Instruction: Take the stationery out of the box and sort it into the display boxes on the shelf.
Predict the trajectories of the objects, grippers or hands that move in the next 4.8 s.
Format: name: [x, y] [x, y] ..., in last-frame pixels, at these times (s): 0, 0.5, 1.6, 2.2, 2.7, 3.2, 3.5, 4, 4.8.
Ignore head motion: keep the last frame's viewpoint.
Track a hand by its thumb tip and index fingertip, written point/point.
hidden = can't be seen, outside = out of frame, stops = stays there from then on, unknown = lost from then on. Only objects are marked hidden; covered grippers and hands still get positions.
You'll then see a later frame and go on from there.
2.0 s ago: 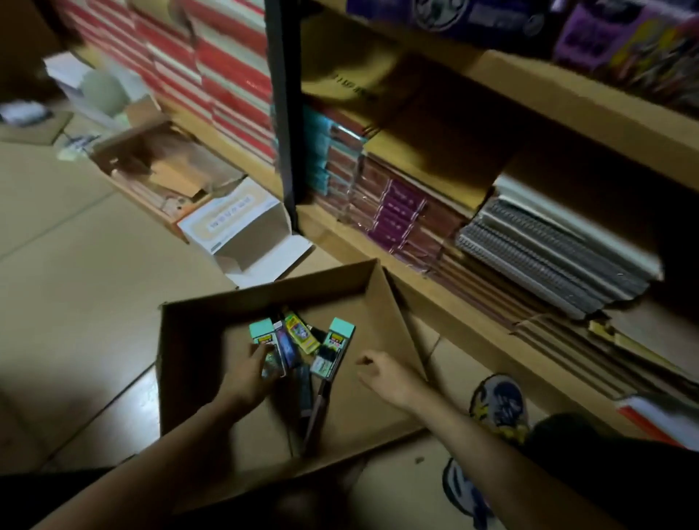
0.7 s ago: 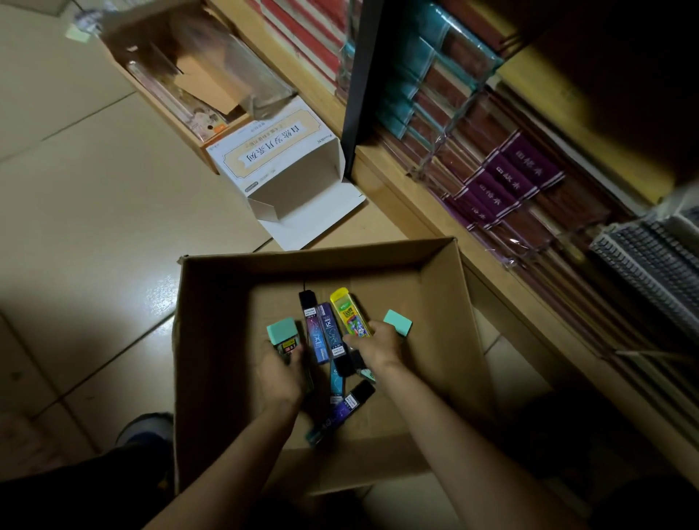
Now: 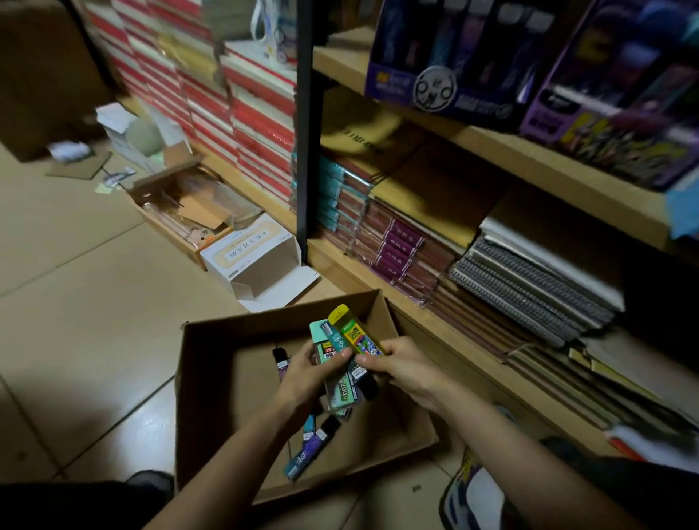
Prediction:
yellow pencil lead case: [356, 333] [461, 235] outside outside outside outside stops
wide mint-capped lead case: [334, 366] [391, 255] [478, 117] [479, 127] [476, 132] [472, 125] [447, 122] [335, 118] [337, 84]
slim dark green lead tube: [347, 357] [409, 244] [500, 120] [500, 129] [497, 133] [492, 125] [503, 150] outside [395, 11]
left hand: [350, 354]/[344, 346] [422, 240]/[409, 221] [517, 91]/[507, 88] [517, 103]/[505, 101] [516, 108]/[506, 104] [518, 96]/[502, 100] [469, 80]/[468, 95] [343, 69]/[350, 74] [341, 37]/[348, 41]
right hand: [353, 358]/[350, 356] [463, 250]/[454, 234] outside outside outside [518, 151]/[511, 158] [558, 129]/[547, 106] outside outside

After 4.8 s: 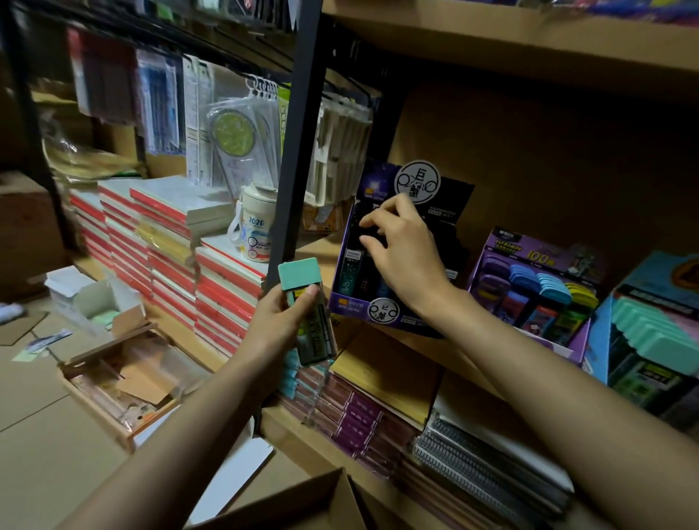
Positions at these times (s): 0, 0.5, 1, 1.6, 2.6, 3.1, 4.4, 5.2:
wide mint-capped lead case: [308, 313] [430, 381] [675, 419] [689, 393] [693, 405] stops
left hand: [313, 285]/[316, 281] [455, 366]/[461, 334] [644, 444]/[596, 383] [621, 432]/[590, 390] [383, 507]/[381, 496] outside outside outside
right hand: [361, 233]/[364, 220] [451, 327]/[443, 318] outside outside [527, 455]/[511, 442] outside outside outside

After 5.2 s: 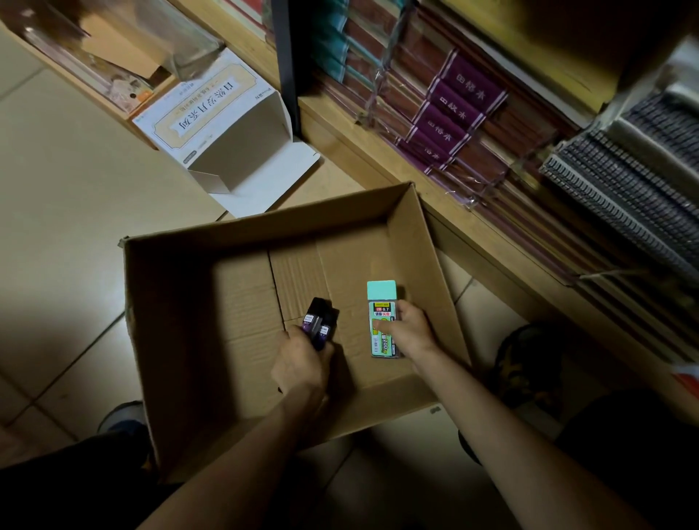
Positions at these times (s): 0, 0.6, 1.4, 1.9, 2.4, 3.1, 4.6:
wide mint-capped lead case: [383, 319] [397, 292] hidden hidden hidden hidden hidden
left hand: [327, 341]/[302, 336] [349, 308]/[352, 311] unknown
right hand: [375, 321]/[379, 310] [403, 286]/[395, 276] unknown

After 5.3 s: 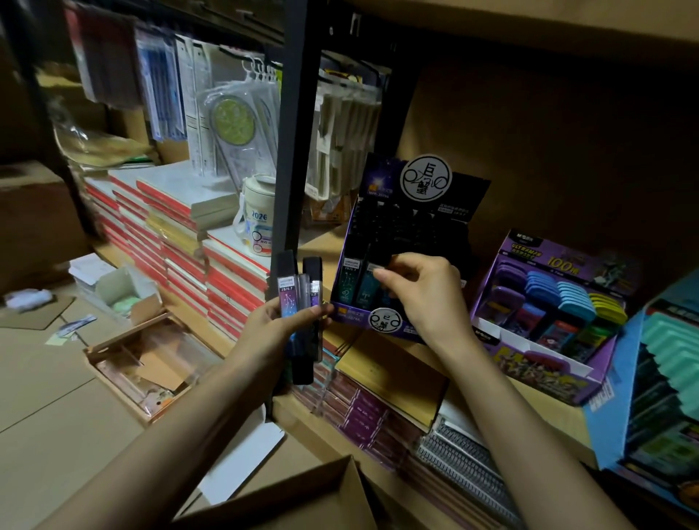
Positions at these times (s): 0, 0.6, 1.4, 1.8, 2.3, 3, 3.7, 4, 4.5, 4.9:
slim purple lead tube: [315, 301] [342, 292] [421, 272] [398, 280] [394, 287] [409, 288] stops
slim dark blue lead tube: hidden hidden hidden hidden hidden [337, 320] [386, 313] [478, 283] [437, 287] [422, 292]
slim pink-and-blue lead tube: [288, 301] [314, 293] [288, 291] [288, 291] [294, 291] [312, 278] [341, 299] [349, 298] [338, 299] [351, 295]
left hand: [321, 309]/[322, 302] [343, 310]/[341, 281] [309, 296]/[312, 290] [309, 294]/[311, 288] [313, 294]/[318, 287] [337, 276]/[344, 263] [348, 290]/[360, 291] [349, 290]/[356, 283] [332, 302]/[339, 298] [345, 300]/[346, 296]
right hand: [376, 266]/[378, 268] [345, 268]/[347, 265] [428, 248]/[431, 232] [406, 263]/[407, 248] [402, 270]/[404, 259] [332, 330]/[323, 329] [398, 328]/[401, 309] [495, 261]/[516, 245] [427, 261]/[429, 236] [416, 270]/[426, 249]

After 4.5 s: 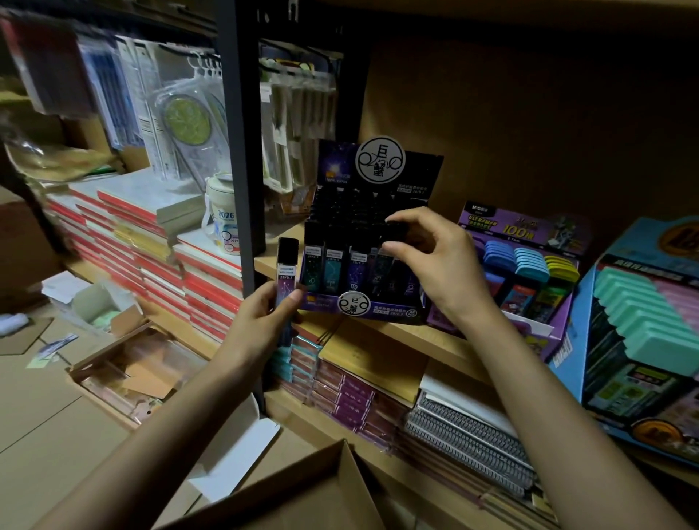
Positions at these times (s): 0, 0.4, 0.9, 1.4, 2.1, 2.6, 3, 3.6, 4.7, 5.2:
slim pink-and-blue lead tube: [286, 285] [296, 280] [349, 280] [394, 268] [396, 270] [397, 277] [383, 270] stops
left hand: [296, 291]/[304, 286] [306, 287]/[310, 284] [359, 295]/[363, 278] [317, 306]/[298, 268] [310, 302]/[303, 272] [315, 303]/[306, 268] [339, 301]/[319, 252] [322, 264]/[305, 227] [323, 187]/[324, 184] [379, 210]/[378, 190]
right hand: [383, 241]/[382, 216] [376, 251]/[383, 229] [361, 250]/[360, 232] [406, 239]/[404, 225] [413, 241]/[410, 227] [412, 252]/[409, 243] [420, 292]/[423, 282] [376, 287]/[426, 246] [476, 270]/[487, 238] [472, 250]/[477, 234]

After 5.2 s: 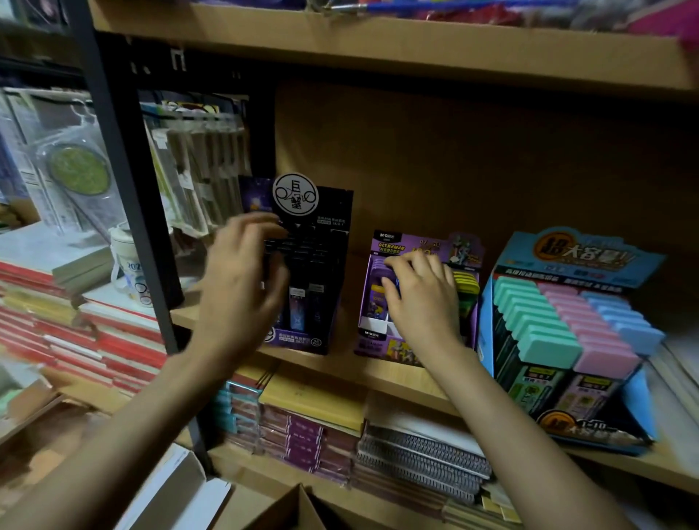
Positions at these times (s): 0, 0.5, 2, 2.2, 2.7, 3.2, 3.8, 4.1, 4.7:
purple display box: [419, 299] [426, 299] [404, 303] [411, 307] [407, 303] stops
light blue display box: [570, 339] [570, 339] [570, 339] [570, 339] [550, 330] [533, 327] [509, 318] [518, 321] [526, 321]
left hand: [280, 255]/[280, 233] [392, 327]/[392, 295] [365, 357]/[366, 330] [406, 356]/[406, 336] [452, 338]/[455, 305] [530, 377]/[493, 340] [495, 355]/[465, 368] [430, 336]/[408, 341] [369, 322]/[356, 283]
right hand: [386, 276]/[390, 260] [445, 314]/[434, 307] [399, 339]/[390, 323] [453, 339]/[440, 322] [671, 329]/[650, 310] [625, 345]/[619, 340] [589, 349]/[579, 336] [609, 337]/[609, 312] [477, 307]/[474, 279]

